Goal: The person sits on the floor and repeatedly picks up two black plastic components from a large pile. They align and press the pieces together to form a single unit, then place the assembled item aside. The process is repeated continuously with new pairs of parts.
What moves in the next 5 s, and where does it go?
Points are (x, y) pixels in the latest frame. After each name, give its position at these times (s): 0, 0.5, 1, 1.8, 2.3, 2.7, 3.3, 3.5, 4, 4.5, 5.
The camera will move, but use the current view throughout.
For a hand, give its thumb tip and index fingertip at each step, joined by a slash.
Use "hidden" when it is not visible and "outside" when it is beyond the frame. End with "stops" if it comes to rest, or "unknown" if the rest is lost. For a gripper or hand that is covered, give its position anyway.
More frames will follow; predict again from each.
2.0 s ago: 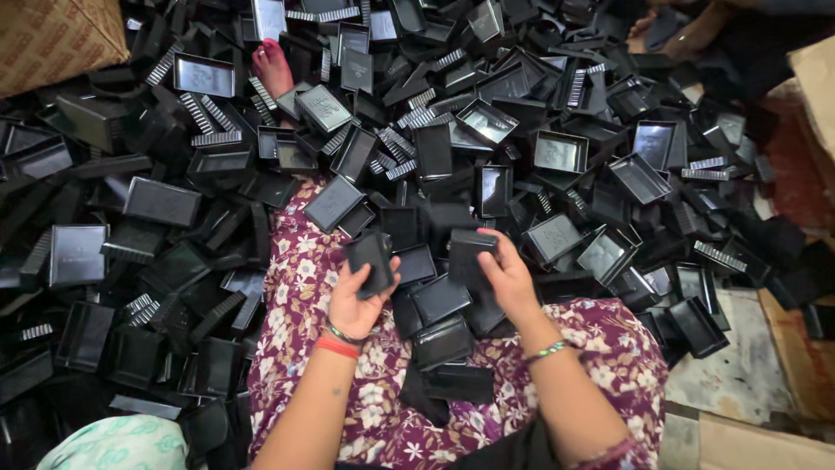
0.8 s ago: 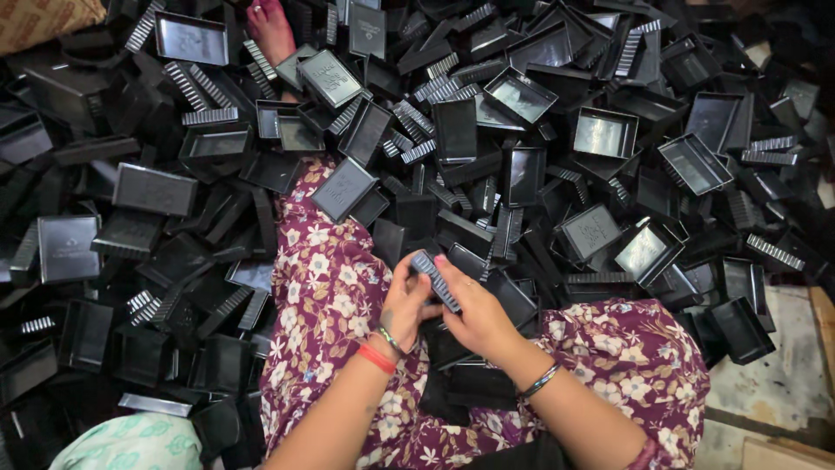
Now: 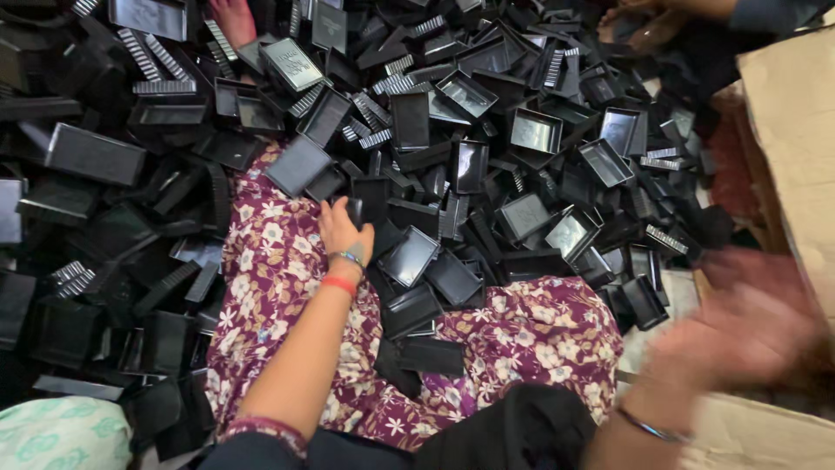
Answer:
black plastic box lid: (354, 214) (357, 231) (386, 222) (402, 240) (405, 227) (404, 239) (409, 244) (404, 244) (417, 233) (409, 249) (399, 250)
black ribbed plastic box base: hidden (478, 229) (449, 245) (443, 226) (418, 225) (411, 235) (413, 249) (408, 249) (426, 235) (421, 249) (444, 246)
left hand: (367, 225)/(341, 197) (358, 210)/(350, 195) (397, 238)/(397, 197) (409, 235)/(400, 205) (415, 239)/(405, 199) (408, 233)/(397, 215) (394, 223)/(393, 227) (387, 222)/(389, 231) (411, 258)/(413, 203) (420, 266)/(414, 219) (402, 251)/(398, 207)
right hand: (754, 315)/(765, 276) (472, 242)/(484, 207) (470, 237)/(460, 209) (446, 230)/(444, 211) (417, 243)/(420, 211) (409, 266)/(415, 231) (416, 274)/(419, 270) (411, 272)/(416, 275) (421, 265)/(430, 260) (426, 253)/(429, 221) (457, 227)/(452, 213)

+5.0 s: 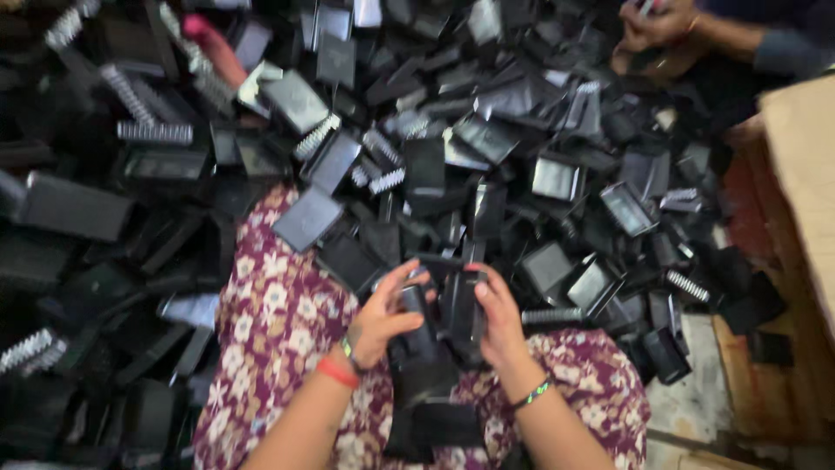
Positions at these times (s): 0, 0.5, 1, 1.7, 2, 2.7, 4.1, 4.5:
black plastic box lid: (415, 316) (416, 301) (421, 304) (414, 324) (412, 331) (427, 281) (433, 297) (428, 301)
black ribbed plastic box base: (462, 308) (431, 299) (435, 301) (420, 324) (417, 333) (451, 281) (454, 304) (445, 303)
left hand: (419, 320)/(413, 264) (430, 316)/(422, 264) (442, 320)/(427, 271) (410, 285)/(409, 302) (408, 280)/(401, 309) (437, 307)/(419, 251) (439, 327)/(438, 267) (441, 326)/(436, 264)
right hand: (477, 288)/(471, 270) (437, 323)/(437, 282) (438, 329)/(432, 279) (420, 347)/(416, 298) (413, 355)/(406, 302) (448, 317)/(462, 263) (461, 302)/(448, 279) (445, 313)/(436, 288)

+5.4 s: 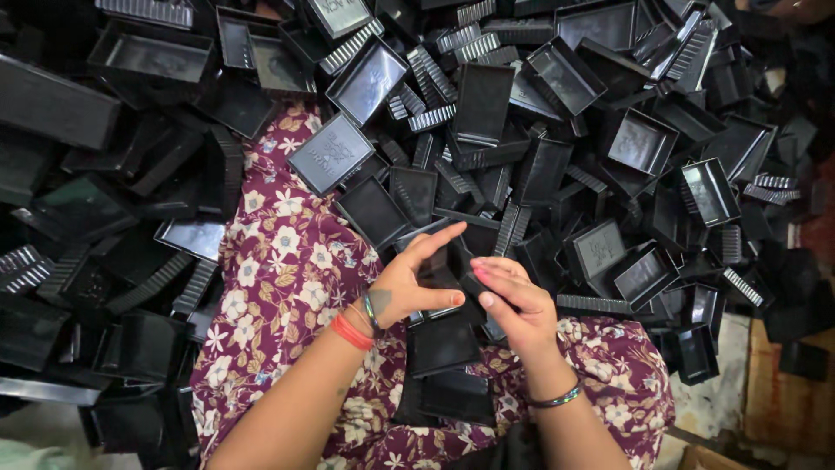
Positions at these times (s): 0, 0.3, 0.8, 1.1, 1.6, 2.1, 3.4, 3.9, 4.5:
black plastic box lid: (446, 268) (450, 276) (503, 293) (486, 339) (491, 338) (467, 246) (444, 274) (418, 242) (421, 254)
black ribbed plastic box base: (478, 285) (469, 279) (502, 304) (497, 344) (500, 344) (470, 251) (470, 261) (527, 238) (568, 268)
left hand: (461, 304)/(462, 225) (470, 309)/(471, 236) (481, 352)/(480, 289) (480, 398)/(493, 303) (485, 382)/(487, 317) (426, 252)/(415, 225) (442, 282)/(447, 242) (417, 247)/(407, 217) (423, 262)/(405, 220)
right hand: (482, 298)/(476, 276) (472, 298)/(468, 270) (586, 301)/(544, 276) (571, 311)/(509, 300) (581, 306)/(520, 312) (498, 268)/(506, 247) (478, 278)/(486, 242) (543, 262)/(528, 229) (589, 295)/(586, 286)

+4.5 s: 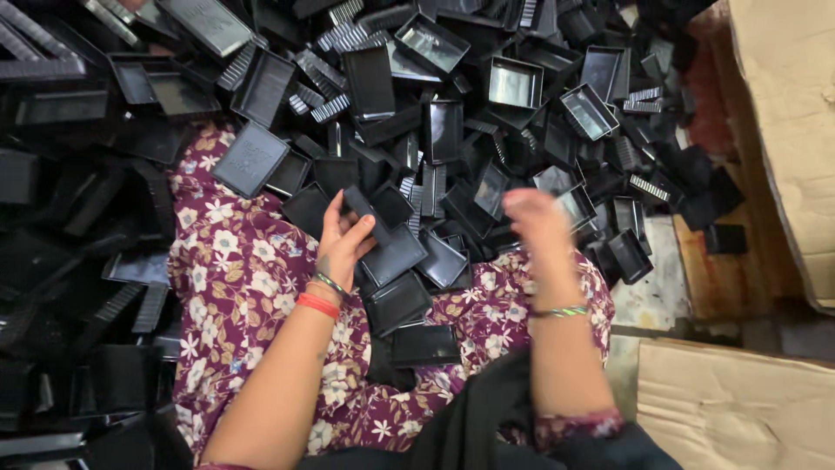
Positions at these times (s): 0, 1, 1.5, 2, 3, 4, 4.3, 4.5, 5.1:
black plastic box lid: (367, 215) (326, 231) (366, 242) (367, 228) (364, 219) (472, 190) hidden hidden hidden
black ribbed plastic box base: hidden (445, 202) (435, 200) (415, 225) (390, 212) (479, 186) hidden hidden hidden
black plastic box lid: hidden hidden hidden hidden hidden hidden (356, 240) (351, 237) (330, 213)
left hand: (368, 219)/(345, 191) (306, 230)/(324, 214) (360, 244)/(361, 216) (361, 236)/(369, 207) (380, 224)/(368, 190) (364, 220)/(368, 219) (395, 272)/(381, 252) (396, 262)/(376, 243) (335, 208)/(314, 199)
right hand: (515, 206)/(514, 202) (433, 210)/(455, 192) (442, 216)/(443, 199) (441, 209)/(430, 207) (393, 233)/(392, 203) (501, 216)/(490, 220) (777, 283)/(771, 243) (507, 194)/(504, 187) (468, 202)/(476, 182)

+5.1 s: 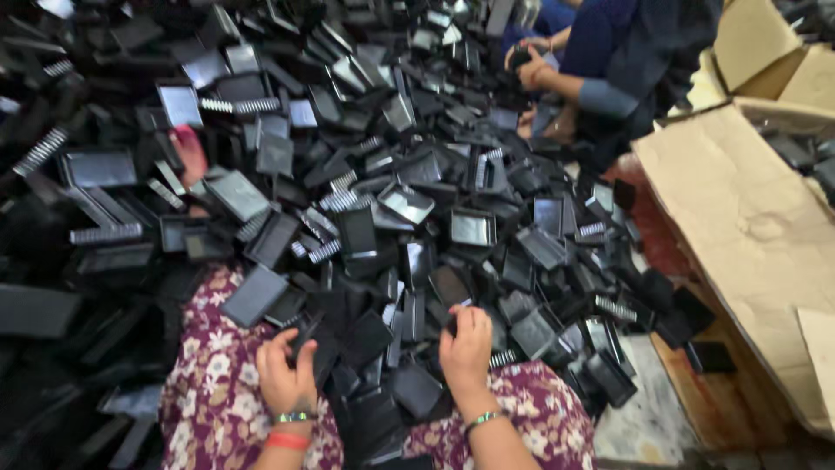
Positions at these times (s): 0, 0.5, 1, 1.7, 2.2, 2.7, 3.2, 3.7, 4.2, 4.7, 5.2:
black plastic box lid: (313, 346) (340, 326) (369, 346) (365, 372) hidden hidden hidden hidden hidden hidden hidden
black ribbed plastic box base: (450, 326) (404, 332) (386, 339) (370, 378) hidden hidden hidden hidden hidden hidden hidden
black ribbed plastic box base: hidden hidden hidden hidden (411, 388) (363, 371) (455, 341) (421, 345) (419, 348) (423, 341) (394, 357)
black plastic box lid: hidden hidden hidden (377, 340) (377, 340) (386, 345) (396, 350) (385, 348) (399, 365) (407, 367) (382, 360)
left hand: (317, 341)/(299, 333) (359, 337)/(330, 322) (388, 363)/(365, 327) (344, 338)/(344, 340) (354, 371)/(320, 317) (341, 363)/(352, 348) (395, 376)/(372, 331) (382, 346)/(357, 328) (392, 374)/(392, 343) (404, 382)/(396, 346) (376, 344)/(359, 326)
right hand: (444, 331)/(450, 312) (408, 364)/(405, 323) (395, 359)/(391, 332) (379, 391)/(372, 369) (825, 456)/(815, 406) (367, 420)/(372, 362) (469, 330)/(454, 327) (395, 362)/(423, 320) (404, 349)/(418, 316) (427, 344)/(423, 325) (376, 378)/(388, 334)

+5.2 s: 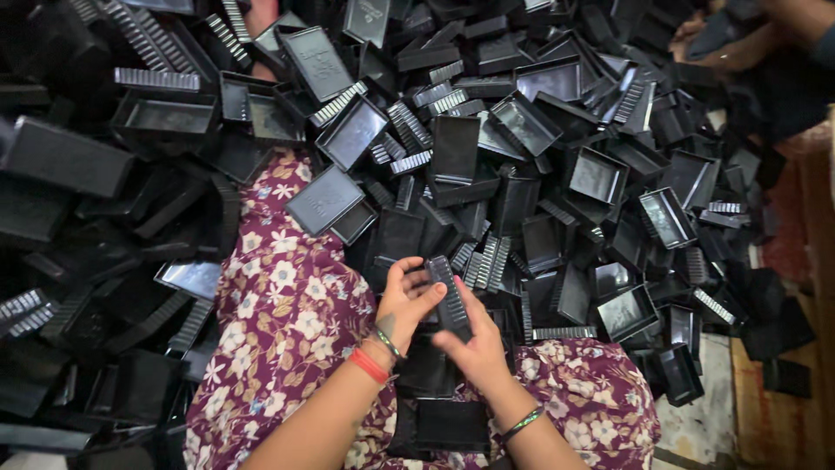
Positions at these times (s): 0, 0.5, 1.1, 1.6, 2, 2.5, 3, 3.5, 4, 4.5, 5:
black ribbed plastic box base: (450, 298) (484, 287) hidden hidden hidden hidden hidden hidden hidden hidden hidden
black plastic box lid: (438, 300) (478, 294) hidden hidden hidden hidden hidden hidden hidden hidden hidden
black plastic box lid: hidden hidden (394, 311) (396, 314) (394, 315) (386, 326) (386, 304) (377, 286) (404, 304) (416, 319) (423, 321)
black ribbed plastic box base: hidden hidden (474, 336) (461, 323) (453, 325) (436, 360) (496, 306) (438, 324) (445, 319) (436, 325) (444, 326)
left hand: (443, 290)/(424, 261) (426, 273)/(430, 273) (434, 379)/(436, 350) (448, 378)/(434, 352) (441, 390)/(434, 356) (397, 319)/(387, 314) (393, 308)/(382, 277) (390, 300)/(385, 270) (420, 334)/(415, 274) (427, 353)/(431, 289) (429, 359)/(432, 286)
right hand: (441, 331)/(460, 285) (500, 319)/(482, 317) (680, 381)/(658, 364) (433, 331)/(463, 307) (431, 330)/(456, 308) (429, 389)/(436, 324) (478, 315)/(511, 271) (429, 348)/(444, 306) (438, 338)/(441, 304) (435, 339)/(429, 309) (446, 347)/(441, 319)

